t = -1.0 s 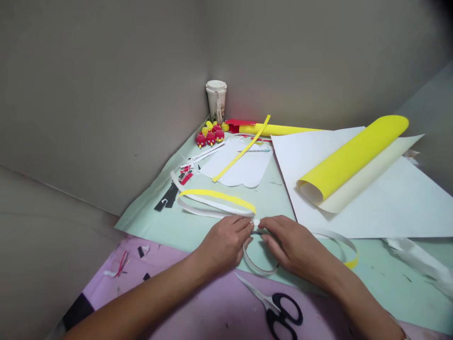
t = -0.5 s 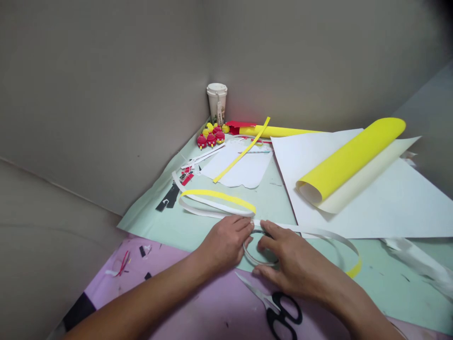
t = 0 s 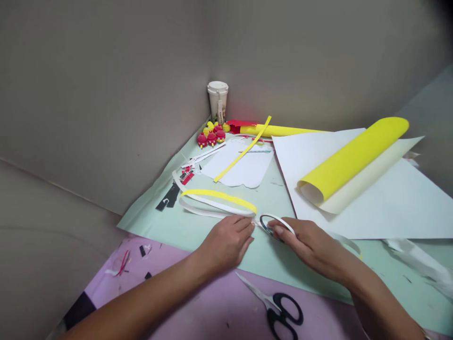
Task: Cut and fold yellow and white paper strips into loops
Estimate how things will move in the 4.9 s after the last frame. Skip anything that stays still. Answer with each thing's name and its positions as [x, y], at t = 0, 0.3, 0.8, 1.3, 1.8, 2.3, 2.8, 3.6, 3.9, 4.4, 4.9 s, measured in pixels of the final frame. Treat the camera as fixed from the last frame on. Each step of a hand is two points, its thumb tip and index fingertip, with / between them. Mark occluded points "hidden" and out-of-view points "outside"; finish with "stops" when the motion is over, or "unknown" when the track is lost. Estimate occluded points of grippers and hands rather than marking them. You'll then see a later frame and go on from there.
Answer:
thin roll of white tape: [277, 229] [282, 223] [288, 236] [287, 237] hidden hidden hidden hidden hidden hidden hidden
long yellow and white paper strip: [329, 235] [261, 223] [264, 223] [260, 224] stops
right hand: [277, 228]/[276, 240] [290, 221]/[279, 218] [280, 219]/[280, 221] [272, 225]/[263, 223] [276, 225]/[263, 226] [277, 226]/[269, 229] [275, 222]/[265, 226] [279, 224]/[270, 228] [279, 223]/[270, 228] [280, 224]/[272, 229] [276, 224]/[271, 229]

